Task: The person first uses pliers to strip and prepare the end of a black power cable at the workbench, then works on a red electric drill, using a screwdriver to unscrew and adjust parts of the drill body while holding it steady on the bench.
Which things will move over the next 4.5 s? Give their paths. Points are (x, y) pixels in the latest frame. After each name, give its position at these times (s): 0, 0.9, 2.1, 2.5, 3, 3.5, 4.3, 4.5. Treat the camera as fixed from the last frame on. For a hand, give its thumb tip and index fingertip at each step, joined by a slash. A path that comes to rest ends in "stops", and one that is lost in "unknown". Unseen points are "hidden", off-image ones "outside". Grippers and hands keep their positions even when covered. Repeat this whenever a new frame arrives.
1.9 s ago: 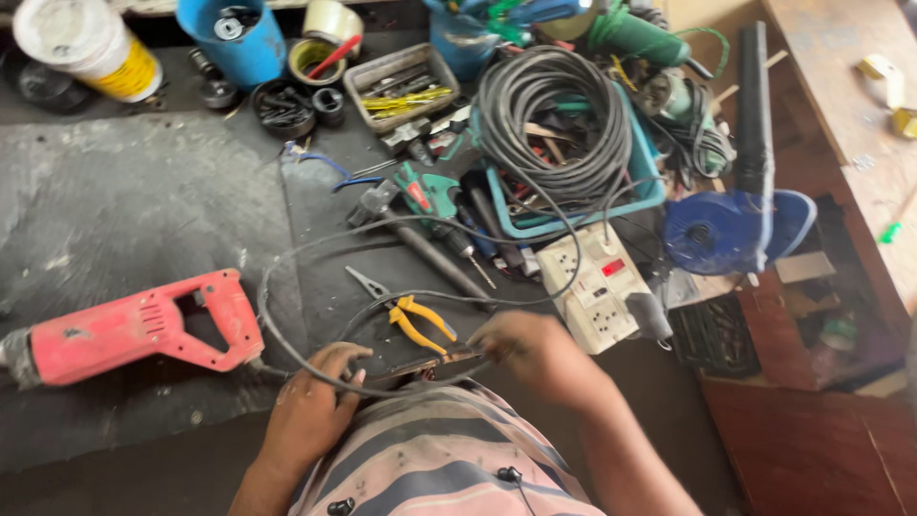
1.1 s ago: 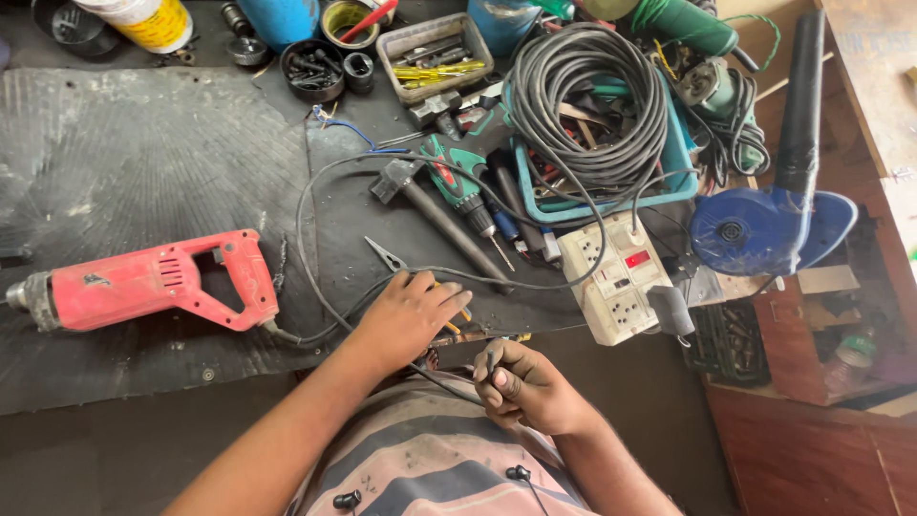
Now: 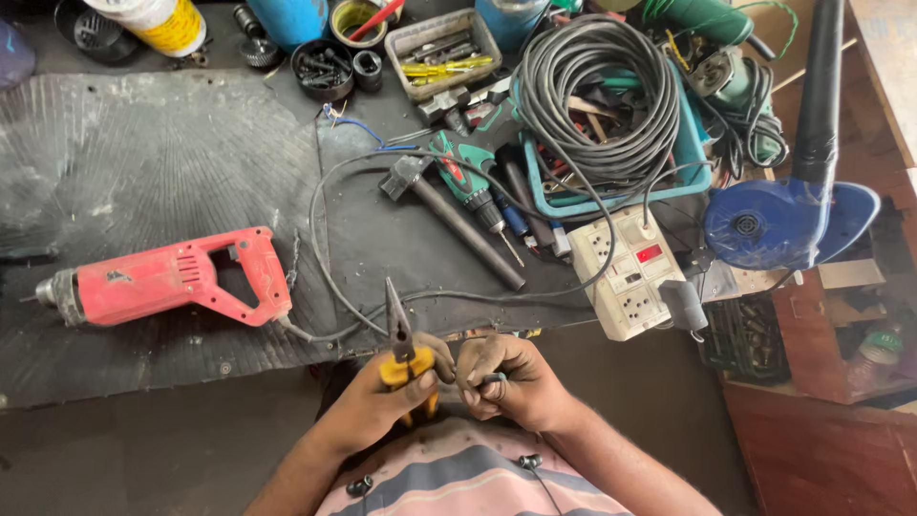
yellow-handled long-nose pliers: (405, 358) (397, 370) (445, 396) (395, 407) (388, 408) (382, 409) (344, 419) (348, 426)
black power cable: (315, 251) (322, 251) (320, 224) (332, 201) (310, 262) (365, 264) (386, 254) (385, 257)
left hand: (435, 376)/(448, 368) (427, 367)/(416, 314) (440, 385)/(457, 346) (364, 399)/(395, 359) (263, 437)/(283, 423) (349, 449)/(386, 413) (340, 402)/(380, 377) (341, 405)/(383, 387)
right hand: (494, 386)/(482, 383) (503, 429)/(498, 420) (476, 400)/(483, 403) (411, 475)/(421, 444) outside (393, 465)/(380, 479) (347, 474)/(356, 459) (349, 477)/(355, 466)

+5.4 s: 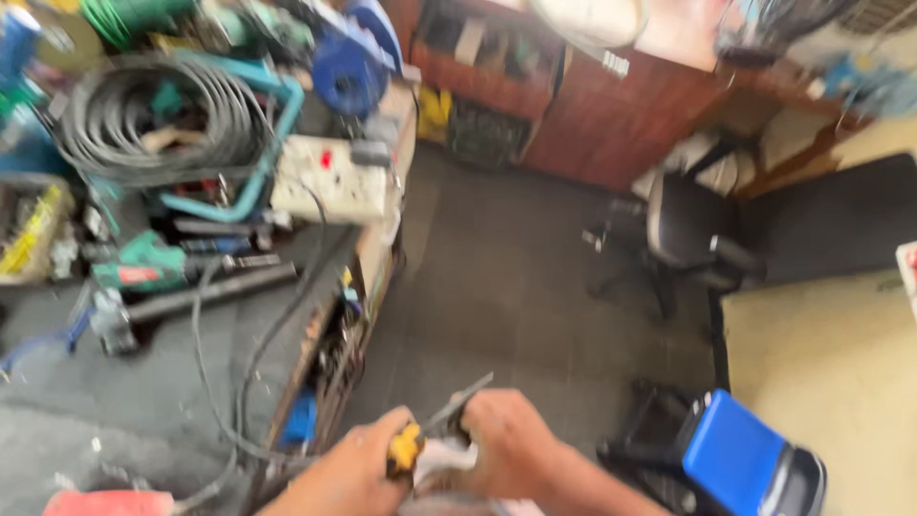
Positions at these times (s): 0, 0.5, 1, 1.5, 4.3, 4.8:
yellow-handled long-nose pliers: (418, 437) (456, 412) (398, 368) (453, 428) (453, 449) (390, 425)
black power cable: (203, 373) (244, 376) (261, 383) (271, 392) (301, 342) (278, 322)
left hand: (415, 474)/(421, 439) (464, 434)/(454, 418) (434, 370)/(426, 361) (477, 431)/(471, 397) (431, 465)/(432, 449) (384, 429)/(381, 415)
right hand: (428, 495)/(453, 439) (464, 419)/(472, 406) (454, 417)/(489, 417) (534, 464)/(519, 468) (577, 507)/(556, 496) (421, 430)/(428, 423)

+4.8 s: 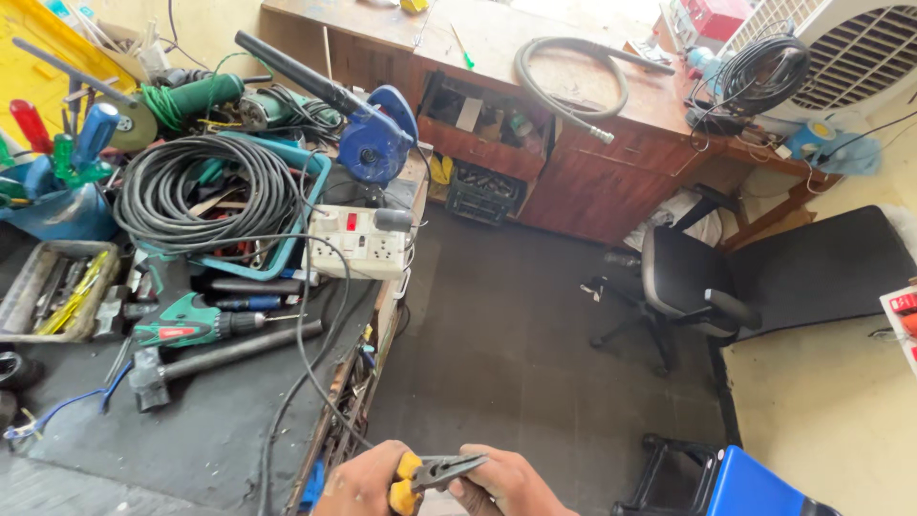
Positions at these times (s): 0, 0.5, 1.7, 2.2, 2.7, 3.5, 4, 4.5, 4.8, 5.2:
yellow-handled long-nose pliers: (417, 479) outside (322, 407) (383, 480) (422, 492) (457, 478) (450, 471) (464, 454) (505, 367) (531, 369)
black power cable: (312, 376) (315, 397) (308, 348) (316, 366) (324, 368) (360, 400) (354, 392) (358, 394) (361, 413) (351, 425)
left hand: (411, 483)/(408, 468) outside (367, 409)/(366, 397) (424, 463)/(424, 433) (443, 472)/(443, 444) (467, 487)/(457, 458) (441, 477)/(433, 441) (456, 458)/(448, 444) (510, 380)/(492, 373) (528, 389)/(516, 381)
right hand: (450, 481)/(456, 475) outside (408, 453)/(442, 468) (451, 458)/(431, 468) (457, 464)/(444, 461) (540, 457)/(529, 451) (528, 464)/(514, 461) (537, 422)/(504, 415) (540, 311)/(522, 307) (552, 330)/(559, 311)

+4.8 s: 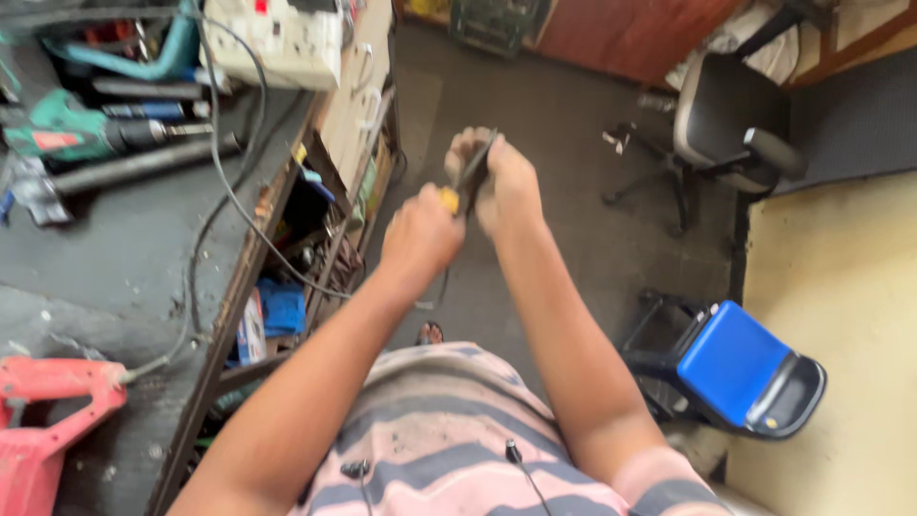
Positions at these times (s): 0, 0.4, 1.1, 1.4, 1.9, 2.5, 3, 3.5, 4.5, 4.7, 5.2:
yellow-handled long-nose pliers: (454, 196) (488, 201) (403, 268) (385, 296) (370, 300) (371, 287) (296, 240) (302, 247) (280, 269) (281, 279) (271, 284)
black power cable: (258, 232) (270, 250) (257, 224) (257, 227) (252, 222) (269, 239) (252, 220) (229, 206) (187, 150) (180, 148) (183, 158)
left hand: (457, 210)/(439, 202) (481, 223)/(472, 215) (419, 276)/(396, 270) (425, 303)/(420, 289) (423, 305)/(429, 310) (406, 306)/(419, 308) (330, 244)/(345, 241) (338, 260)/(327, 260) (284, 276)/(271, 213) (292, 299)/(283, 228) (287, 280)/(272, 227)
right hand: (490, 120)/(467, 114) (517, 153)/(527, 127) (522, 145)/(502, 142) (451, 308)/(449, 293) (445, 321)/(445, 306) (430, 317)/(423, 312) (427, 342)/(426, 262) (411, 332)/(370, 328) (311, 303)/(308, 295) (293, 307)/(293, 294) (303, 323)/(306, 315)

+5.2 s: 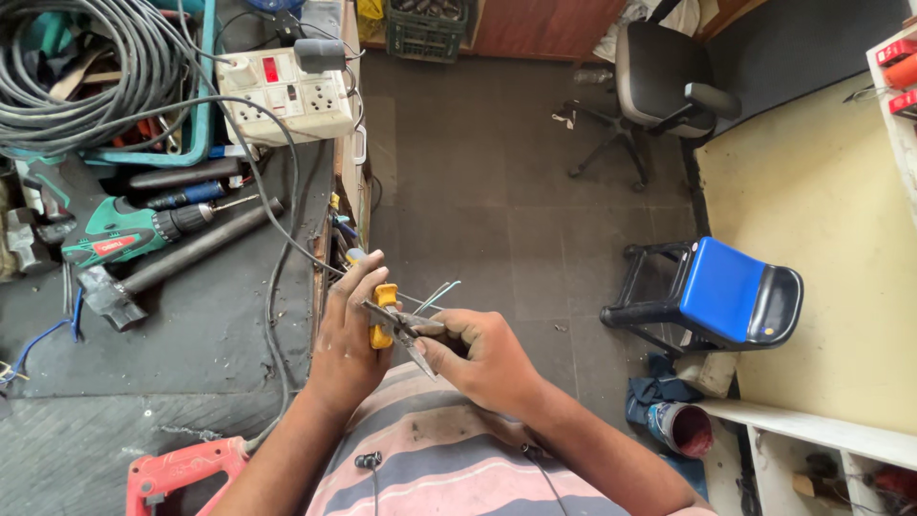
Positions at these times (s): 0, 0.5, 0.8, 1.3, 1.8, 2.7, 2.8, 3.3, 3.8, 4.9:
yellow-handled long-nose pliers: (388, 318) (373, 310) (384, 299) (433, 291) (455, 313) (449, 305) (429, 298) (464, 296) (474, 300) (471, 296)
black power cable: (279, 229) (286, 231) (295, 237) (331, 251) (343, 260) stops
left hand: (394, 312)/(383, 268) (407, 306)/(394, 296) (435, 312)/(416, 299) (473, 299)/(454, 275) (474, 317)/(461, 308) (476, 301)/(458, 307) (463, 299)/(453, 302) (480, 306)/(462, 276) (480, 312)/(465, 267) (483, 303)/(471, 294)
right hand: (421, 345)/(416, 339) (423, 333)/(419, 323) (451, 335)/(463, 323) (485, 302)/(481, 295) (496, 281)/(491, 288) (513, 292)/(506, 293) (514, 290)/(505, 291) (514, 301)/(506, 307) (511, 302)/(499, 313) (472, 313)/(504, 300)

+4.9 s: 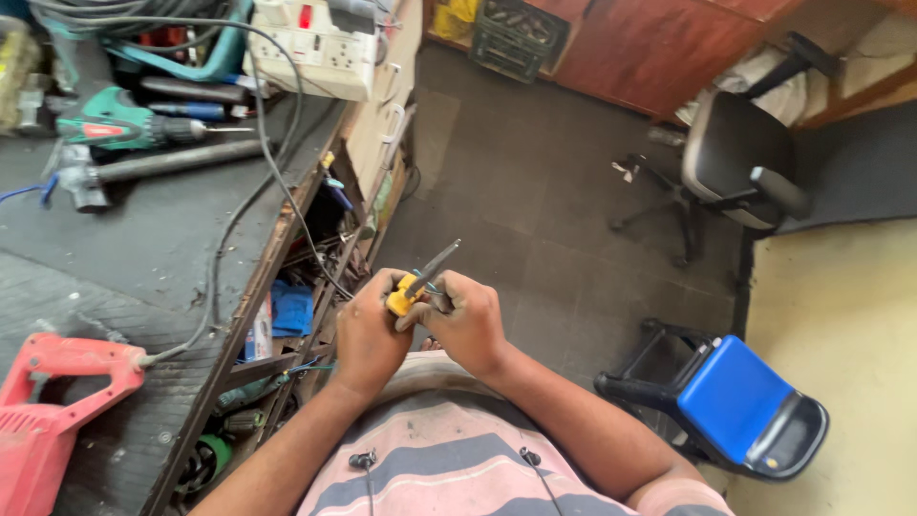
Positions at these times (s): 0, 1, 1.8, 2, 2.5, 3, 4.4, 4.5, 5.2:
yellow-handled long-nose pliers: (410, 291) (416, 283) (404, 287) (384, 275) (287, 270) (36, 257) (45, 260) stops
black power cable: (298, 215) (295, 201) (292, 210) (284, 202) (298, 223) (222, 177) (229, 232) (239, 231) (239, 150)
left hand: (420, 303)/(410, 289) (406, 281)/(404, 228) (405, 303)/(406, 286) (391, 287)/(383, 271) (323, 254)/(328, 262) (79, 266)/(71, 253) (189, 359)/(186, 327) (209, 356)/(210, 333) (288, 251)/(281, 235)
right hand: (410, 310)/(446, 308) (458, 293)/(449, 306) (395, 316)/(412, 288) (384, 292)/(418, 287) (343, 284)/(374, 295) (298, 271)/(292, 274) (260, 343)/(263, 347) (266, 337)/(269, 339) (333, 245)/(336, 250)

